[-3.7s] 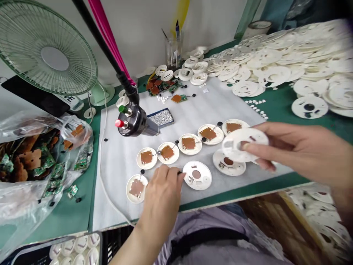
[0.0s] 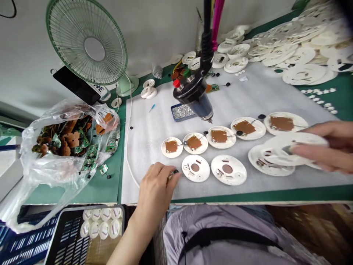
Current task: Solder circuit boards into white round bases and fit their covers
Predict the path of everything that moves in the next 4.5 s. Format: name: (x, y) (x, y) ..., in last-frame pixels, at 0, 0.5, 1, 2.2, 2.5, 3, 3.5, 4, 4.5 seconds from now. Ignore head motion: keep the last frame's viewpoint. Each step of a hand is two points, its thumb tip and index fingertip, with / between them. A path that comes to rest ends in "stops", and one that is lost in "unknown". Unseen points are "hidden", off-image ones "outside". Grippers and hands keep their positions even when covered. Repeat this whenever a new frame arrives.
white round base with circuit board: (170, 175) (162, 179) (161, 180) hidden hidden hidden hidden hidden hidden
white round base with circuit board: (248, 128) (248, 128) (248, 128) (248, 128) (261, 126) (286, 122) (288, 122) (307, 121) (245, 115)
left hand: (172, 176)/(174, 172) (160, 198)/(174, 184) (162, 194)/(154, 171) (203, 158)/(215, 155) (292, 122)/(322, 118) (304, 117)/(330, 105) (307, 117)/(330, 107) (309, 129)/outside (267, 113)/(270, 105)

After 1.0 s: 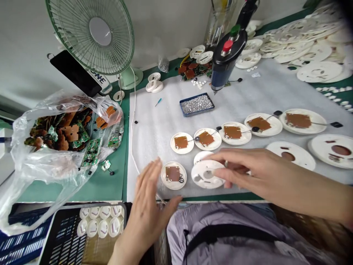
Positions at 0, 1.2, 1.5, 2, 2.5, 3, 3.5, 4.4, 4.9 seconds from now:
white round cover: (208, 174) hidden hidden hidden hidden hidden hidden (234, 153) (234, 153)
white round base with circuit board: (263, 124) (263, 124) (279, 122) (311, 116) (317, 115) (346, 112) (277, 105) (276, 112) (282, 121)
left hand: (175, 191)/(168, 165) (224, 152)/(238, 149) (314, 118)/(347, 115) (330, 112)/outside (335, 112)/outside (338, 124)/outside (293, 106)/(296, 98) (281, 115)/(293, 107) (286, 123)/(312, 118)
right hand: (207, 167)/(203, 164) (313, 158)/(278, 146) outside outside outside outside outside outside/(329, 169) outside

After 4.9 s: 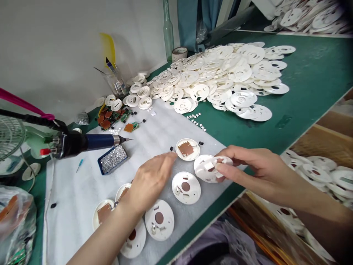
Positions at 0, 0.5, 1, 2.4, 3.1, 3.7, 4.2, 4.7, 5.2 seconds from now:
white round cover: (215, 169) (216, 163) (216, 145) (199, 149) (196, 155) (170, 163) stops
white round base with circuit board: (168, 163) (175, 168) (170, 164) (169, 166) (171, 171) (171, 171) hidden hidden hidden
white round base with circuit board: (145, 181) (145, 181) (145, 181) (145, 181) (145, 181) (145, 181) (150, 186) (144, 175) (146, 175)
left hand: (168, 167)/(178, 159) (173, 155)/(175, 157) (171, 180)/(183, 167) (165, 180)/(181, 166) (168, 177)/(173, 160) (169, 178)/(171, 170) (157, 187)/(160, 172) (146, 177)/(147, 167) (147, 180)/(149, 169)
right hand: (217, 166)/(216, 170) (218, 161)/(221, 169) (223, 146)/(227, 152) (199, 155)/(195, 145) (199, 152)/(186, 140) (175, 158)/(170, 158) (214, 135)/(204, 130) (233, 124)/(238, 109) (244, 117)/(241, 111)

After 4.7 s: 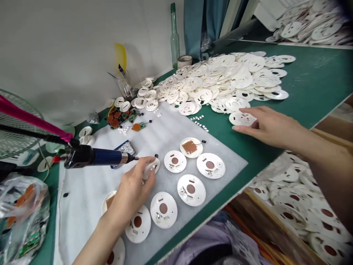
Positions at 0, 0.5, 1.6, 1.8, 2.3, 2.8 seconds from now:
white round cover: (243, 119) (245, 118) (223, 133) (218, 137) (191, 151) (168, 164)
white round base with circuit board: (151, 168) (151, 169) (164, 179) (161, 177) (159, 176) (160, 172)
left hand: (153, 169)/(154, 161) (154, 172)/(155, 163) (162, 168)/(166, 167) (156, 177)/(164, 177) (152, 191)/(163, 182) (154, 193)/(163, 186)
right hand: (234, 125)/(240, 112) (245, 119)/(242, 114) unknown

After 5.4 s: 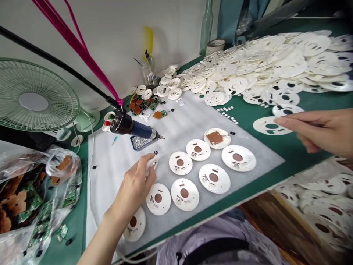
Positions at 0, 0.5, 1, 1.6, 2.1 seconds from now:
white round cover: hidden hidden (242, 141) (229, 150) (182, 163)
white round base with circuit board: (152, 164) (154, 164) (166, 173) (158, 169) (159, 173)
left hand: (150, 168)/(153, 157) (155, 169)/(157, 161) (166, 161)/(168, 162) (158, 180)/(169, 175) (163, 182)/(162, 167)

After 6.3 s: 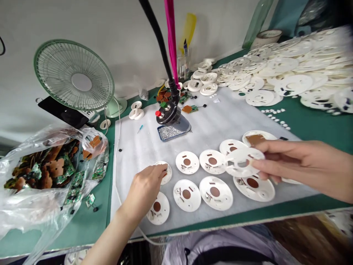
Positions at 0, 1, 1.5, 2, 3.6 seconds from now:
white round cover: hidden (196, 175) (156, 175) (160, 169) (256, 107)
blue and black electric screwdriver: (172, 117) (172, 117) (172, 117) (172, 117) (307, 127)
left hand: (162, 173)/(167, 168) (154, 189)/(171, 174) (163, 181)/(153, 161) (163, 184)/(166, 179) (261, 150)/(266, 128)

